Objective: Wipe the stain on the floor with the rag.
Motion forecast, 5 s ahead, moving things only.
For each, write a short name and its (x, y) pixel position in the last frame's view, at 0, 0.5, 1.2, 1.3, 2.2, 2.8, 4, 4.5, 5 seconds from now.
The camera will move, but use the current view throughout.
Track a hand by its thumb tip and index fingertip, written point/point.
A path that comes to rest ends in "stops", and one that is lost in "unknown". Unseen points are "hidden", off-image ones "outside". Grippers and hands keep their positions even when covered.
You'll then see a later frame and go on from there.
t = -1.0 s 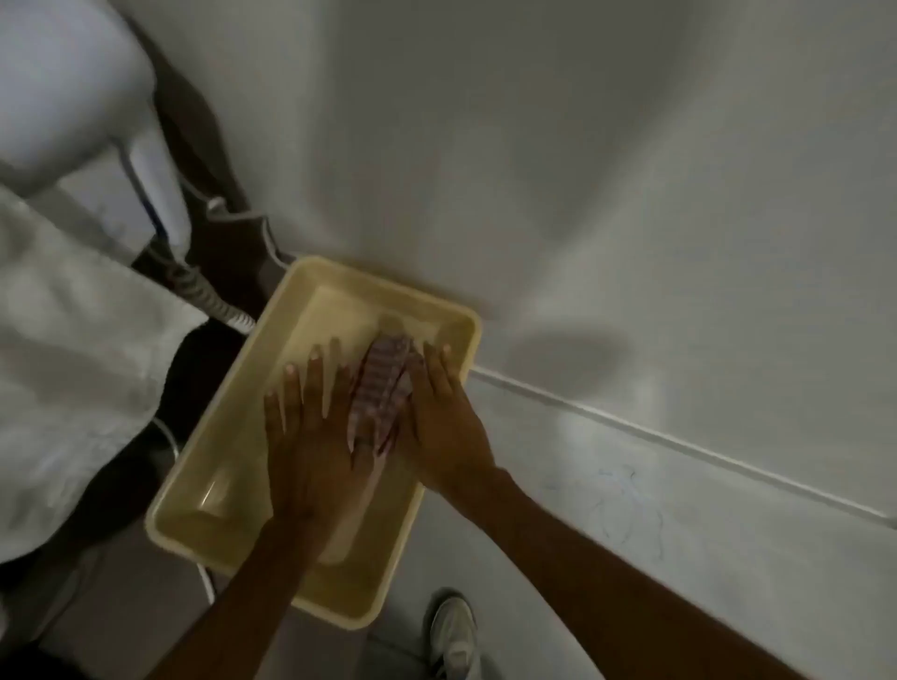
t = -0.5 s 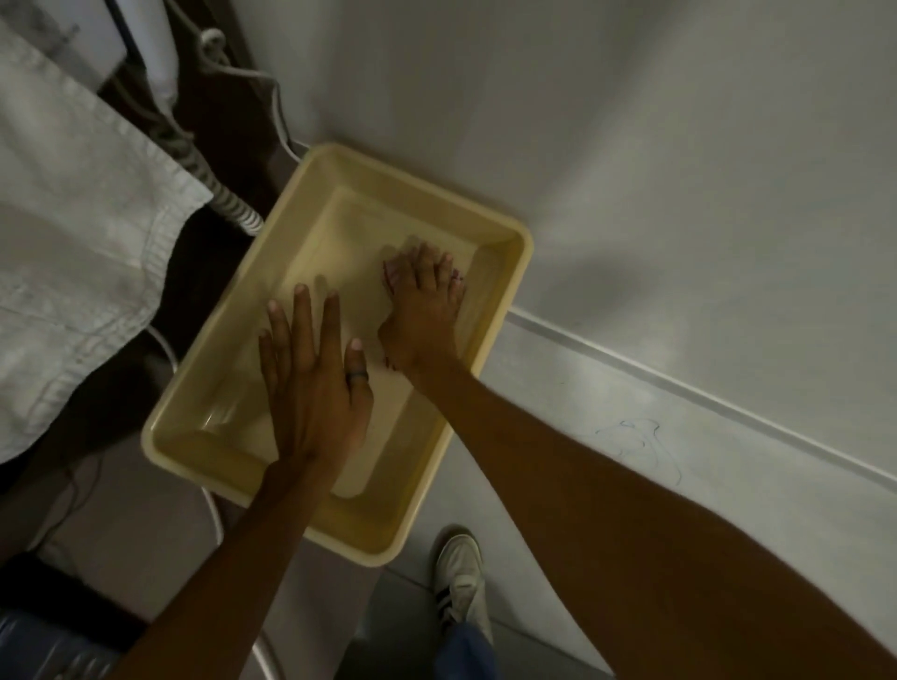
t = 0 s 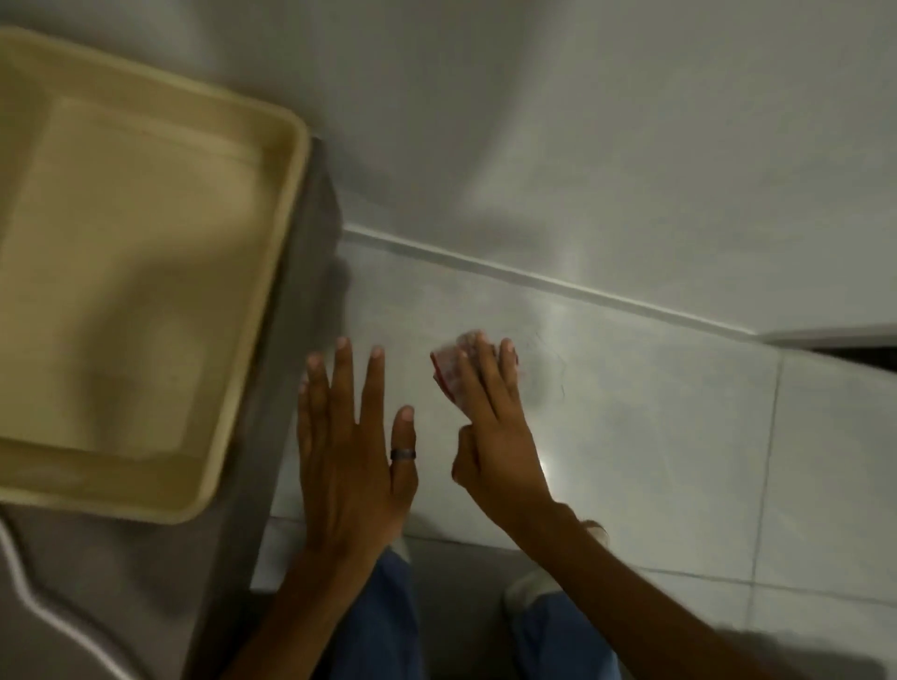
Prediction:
red and white checkered rag: (469, 367) (563, 415) (553, 357) (558, 355) (510, 332) (480, 328) (486, 366) (548, 383) (473, 324)
left hand: (405, 406)/(368, 343) (486, 427)/(469, 389) (450, 385)/(433, 358) stops
right hand: (479, 425)/(471, 351) (556, 442)/(564, 400) (550, 354)/(555, 335) (555, 348)/(561, 331) (505, 336)/(514, 309) (466, 338)/(472, 310) (485, 384)/(475, 360) (532, 383)/(559, 373) (455, 335)/(464, 307)

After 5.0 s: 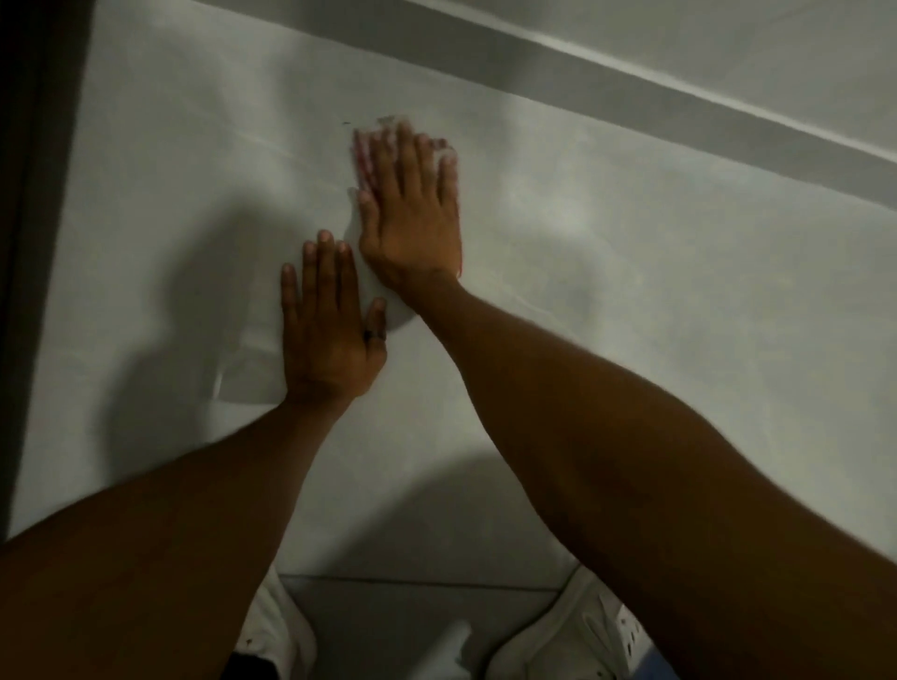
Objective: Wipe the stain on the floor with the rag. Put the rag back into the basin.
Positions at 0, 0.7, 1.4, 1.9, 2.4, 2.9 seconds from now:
red and white checkered rag: (404, 168) (538, 328) (406, 218) (586, 218) (461, 309) hidden
left hand: (370, 295)/(328, 244) (365, 294)/(330, 240) (365, 297)/(330, 244) (367, 299)/(333, 244) (362, 311)/(335, 265) unknown
right hand: (366, 190)/(384, 134) (533, 361)/(518, 316) (388, 254)/(386, 195) (575, 249)/(582, 198) (438, 358)/(432, 280) unknown

